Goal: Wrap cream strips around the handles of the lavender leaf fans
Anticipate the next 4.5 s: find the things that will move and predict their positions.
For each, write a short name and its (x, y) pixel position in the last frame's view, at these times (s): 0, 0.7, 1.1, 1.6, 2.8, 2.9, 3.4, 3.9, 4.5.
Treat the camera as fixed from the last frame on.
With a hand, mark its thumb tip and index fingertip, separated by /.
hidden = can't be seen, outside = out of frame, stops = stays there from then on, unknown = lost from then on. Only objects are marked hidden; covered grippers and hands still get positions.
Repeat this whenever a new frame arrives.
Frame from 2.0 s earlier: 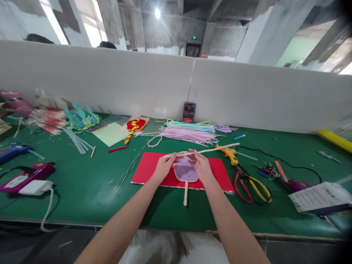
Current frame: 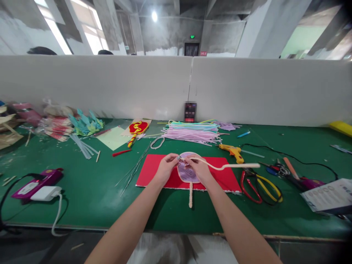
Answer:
cream pipe cleaner strip: (218, 169) (212, 169) (218, 168) (217, 170) (218, 159) (219, 160) (218, 157) (217, 159) (217, 161)
left hand: (179, 159)/(178, 158) (179, 160)/(179, 159) (182, 167)/(182, 166) (182, 165)/(181, 165) (183, 165)/(182, 166) (184, 166)/(183, 167) stops

